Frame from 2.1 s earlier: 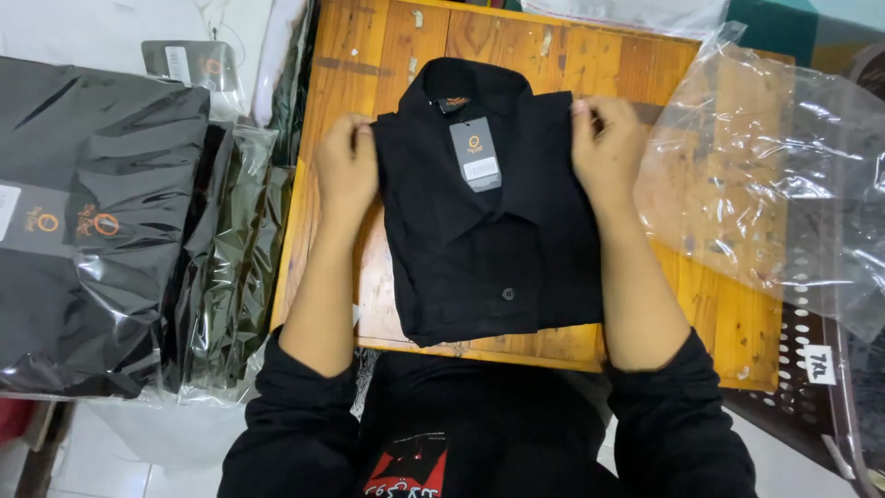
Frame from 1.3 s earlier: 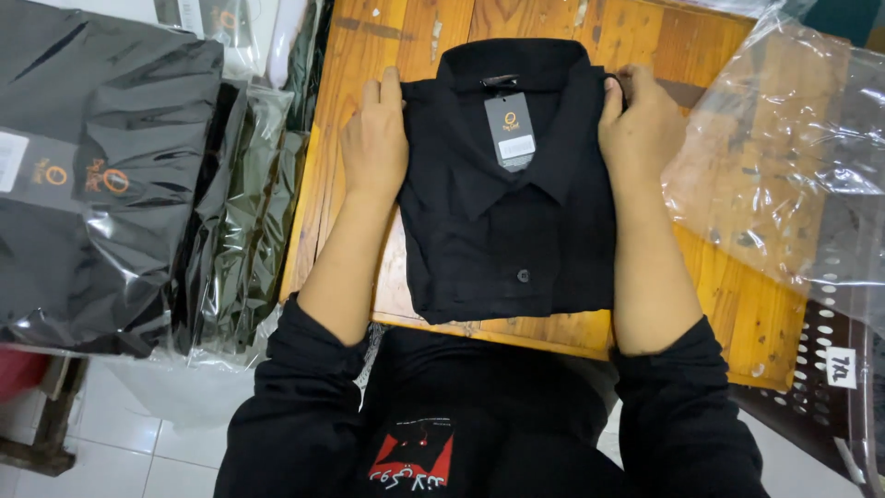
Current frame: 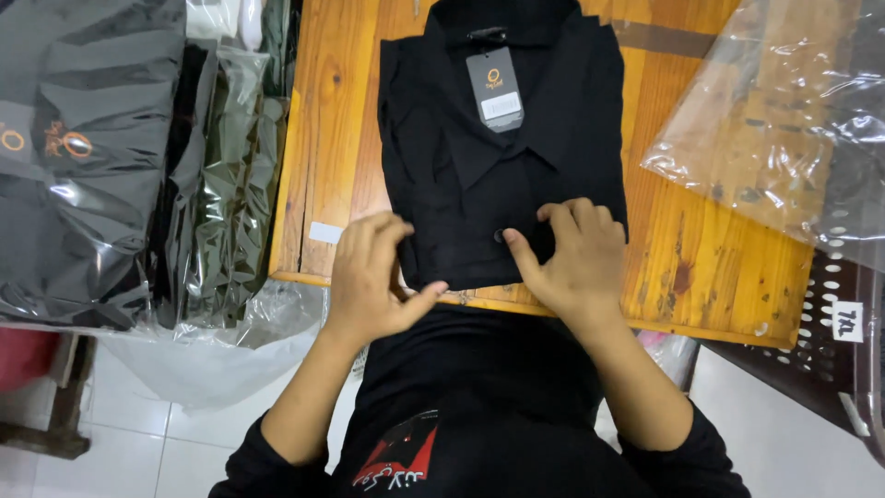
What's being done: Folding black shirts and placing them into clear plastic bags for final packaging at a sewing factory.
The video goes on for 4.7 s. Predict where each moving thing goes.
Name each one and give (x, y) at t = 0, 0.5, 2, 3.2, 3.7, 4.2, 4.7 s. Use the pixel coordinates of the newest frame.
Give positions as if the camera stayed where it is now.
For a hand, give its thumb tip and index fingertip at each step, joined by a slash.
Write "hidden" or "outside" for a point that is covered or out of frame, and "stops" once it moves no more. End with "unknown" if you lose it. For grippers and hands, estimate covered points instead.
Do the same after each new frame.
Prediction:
folded black shirt with tag: (501, 152) (504, 151) (499, 152) (520, 158) (505, 159) stops
crinkled clear plastic bag: (774, 118) (774, 118) (774, 118) (774, 118) (801, 206) (318, 388) (333, 318)
left hand: (449, 294)/(414, 226) (424, 278)/(411, 262) (488, 250)/(491, 196) (482, 119)/(422, 46) (583, 287)/(596, 149) (323, 455)/(324, 414) (359, 334)/(347, 291)
right hand: (509, 239)/(541, 221) (519, 233)/(549, 185) (520, 254)/(558, 181) (699, 213)/(732, 132) (854, 301)/(841, 246) (397, 445)/(373, 431) (379, 353)/(368, 317)

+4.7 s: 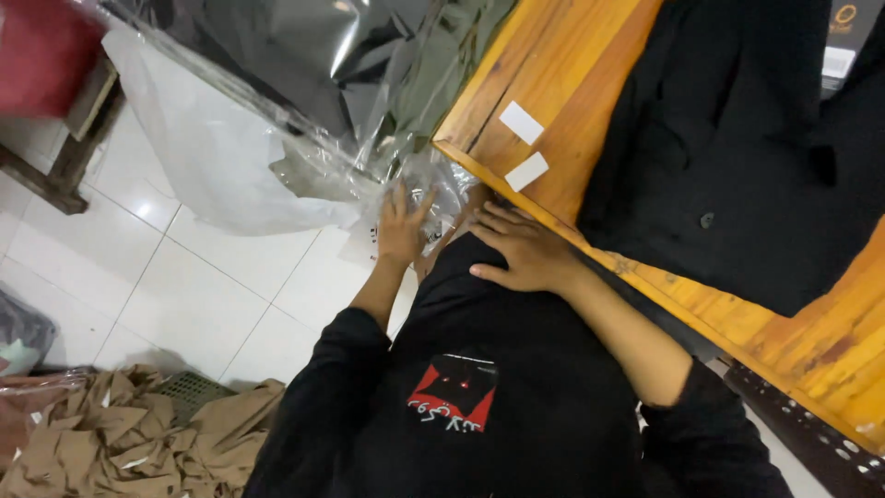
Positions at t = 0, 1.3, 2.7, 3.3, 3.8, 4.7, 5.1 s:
left hand: (421, 234)/(435, 186) outside outside outside outside outside outside
right hand: (473, 273)/(470, 230) outside outside outside outside outside outside

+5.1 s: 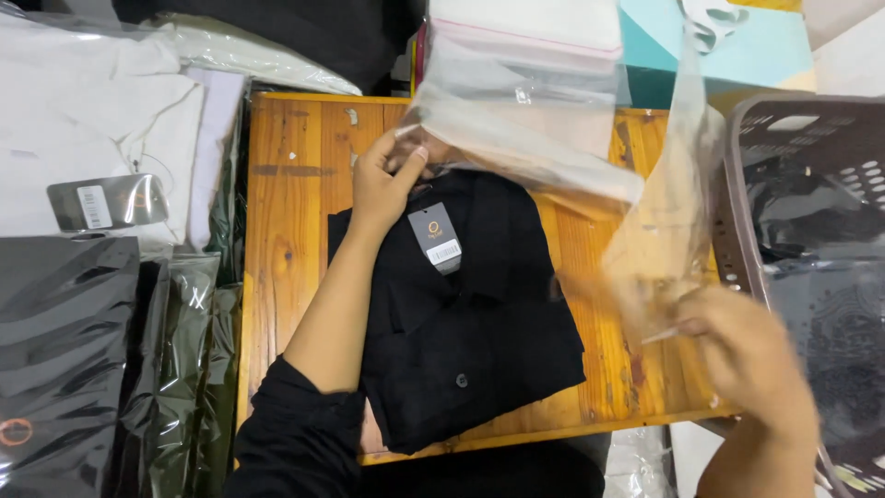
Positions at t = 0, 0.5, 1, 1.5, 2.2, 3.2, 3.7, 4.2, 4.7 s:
clear plastic packaging bag: (666, 221) (641, 281) (641, 281) (641, 281) (641, 281) (647, 304) (431, 263) (470, 311) (411, 272)
clear plastic packaging bag: (519, 131) (517, 135) (532, 44) (630, 24) (636, 39) stops
left hand: (422, 151)/(421, 128) (424, 150)/(418, 117) (423, 153)/(394, 97) (430, 164)/(422, 125) (435, 166)/(433, 143) (566, 246)/(567, 254) (316, 341)/(292, 304) outside/(375, 398) (391, 298)/(371, 252)
right hand: (703, 322)/(684, 334) (730, 253)/(713, 272) (596, 31)/(597, 50) outside (661, 63)/(661, 45) (624, 383)/(643, 326) (485, 377)/(491, 294) (476, 349)/(498, 257) (524, 335)/(473, 303)

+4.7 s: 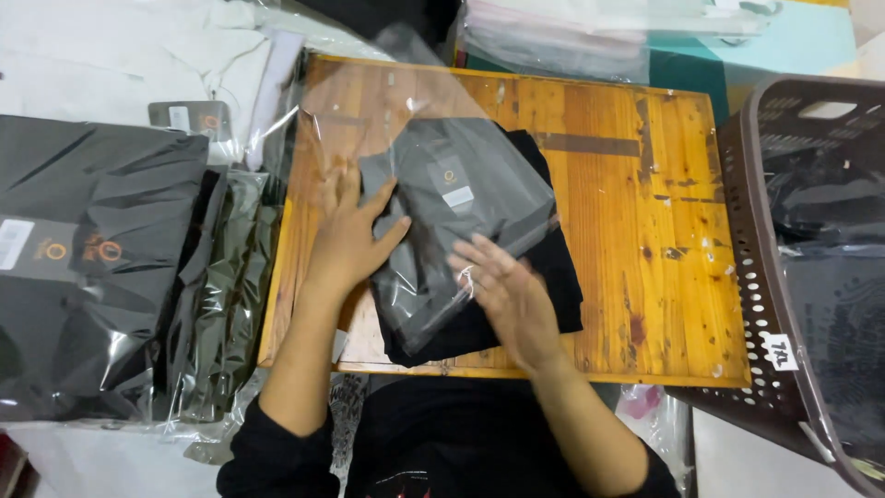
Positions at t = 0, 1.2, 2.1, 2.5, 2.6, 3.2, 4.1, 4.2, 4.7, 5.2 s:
folded black shirt with tag: (467, 242) (617, 314) (555, 342) (556, 321) (556, 319) (566, 293) (569, 270) (569, 270) (560, 264) (559, 266)
clear plastic packaging bag: (422, 187) (410, 184) (421, 167) (426, 166) (425, 164) (432, 160) (437, 175) stops
left hand: (406, 223)/(392, 184) (497, 265)/(481, 204) (511, 234)/(526, 210) (523, 248)/(531, 203) (529, 256)/(533, 204) (520, 254)/(527, 196) (429, 289)/(426, 291) (426, 287)/(423, 286) stops
right hand: (520, 259)/(478, 235) (676, 297)/(692, 270) (541, 273)/(538, 254) (550, 231)/(561, 220) (551, 226)/(562, 213) (575, 207)/(601, 183) (488, 315)/(481, 301) (494, 309)/(485, 291) (472, 289)/(467, 266) (455, 311)/(455, 284)

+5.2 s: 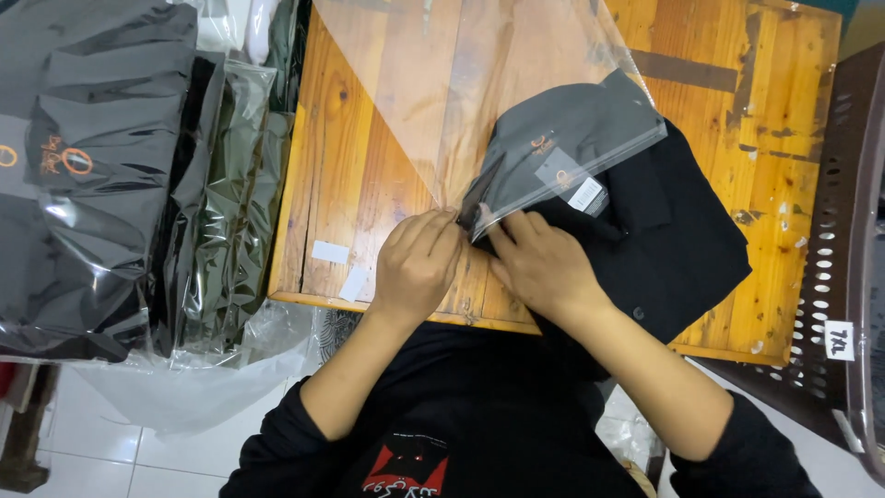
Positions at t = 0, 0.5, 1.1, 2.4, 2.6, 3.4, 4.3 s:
folded black shirt with tag: (611, 219) (603, 212) (593, 211) (566, 208) (568, 210) (567, 218) (567, 222)
clear plastic packaging bag: (495, 90) (498, 88) (492, 81) (485, 76) (500, 82) (528, 107) (608, 130)
left hand: (462, 226)/(459, 224) (457, 218)/(447, 228) (451, 225)/(440, 222) (447, 218)/(448, 160) (439, 225)/(437, 168) (459, 247)/(442, 204) (480, 199)/(474, 177)
right hand: (487, 259)/(490, 227) (468, 251)/(479, 226) (530, 291)/(520, 233) (632, 93)/(633, 91) (649, 125)/(649, 118) (665, 149)/(660, 142) (679, 273)/(682, 249)

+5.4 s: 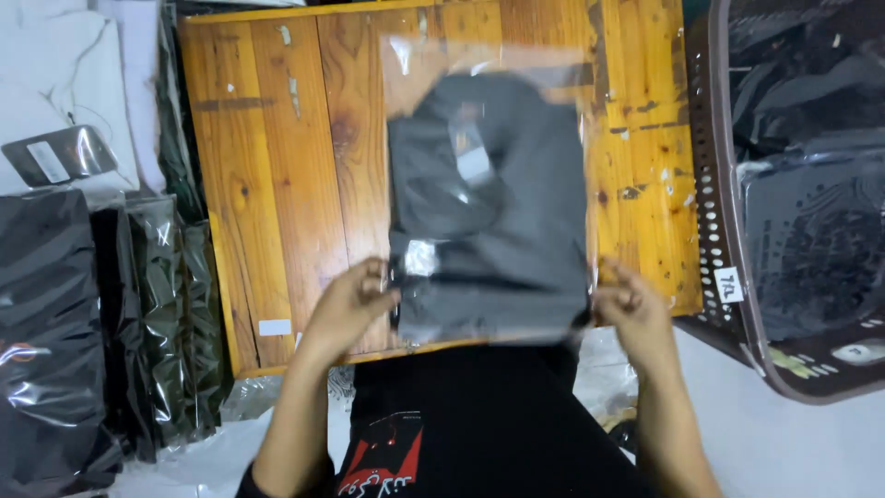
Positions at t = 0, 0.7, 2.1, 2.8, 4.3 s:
folded black shirt with tag: (487, 205) (486, 174) (510, 165) (518, 172) (515, 175)
clear plastic packaging bag: (489, 191) (489, 171) (506, 168) (514, 185) (514, 184)
left hand: (398, 300)/(393, 265) (397, 274)/(371, 235) (464, 290)/(423, 234) (444, 283)/(424, 247) (422, 285)/(397, 242)
right hand: (595, 303)/(608, 257) (588, 283)/(604, 240) (484, 301)/(472, 220) (465, 287)/(472, 227) (437, 282)/(421, 236)

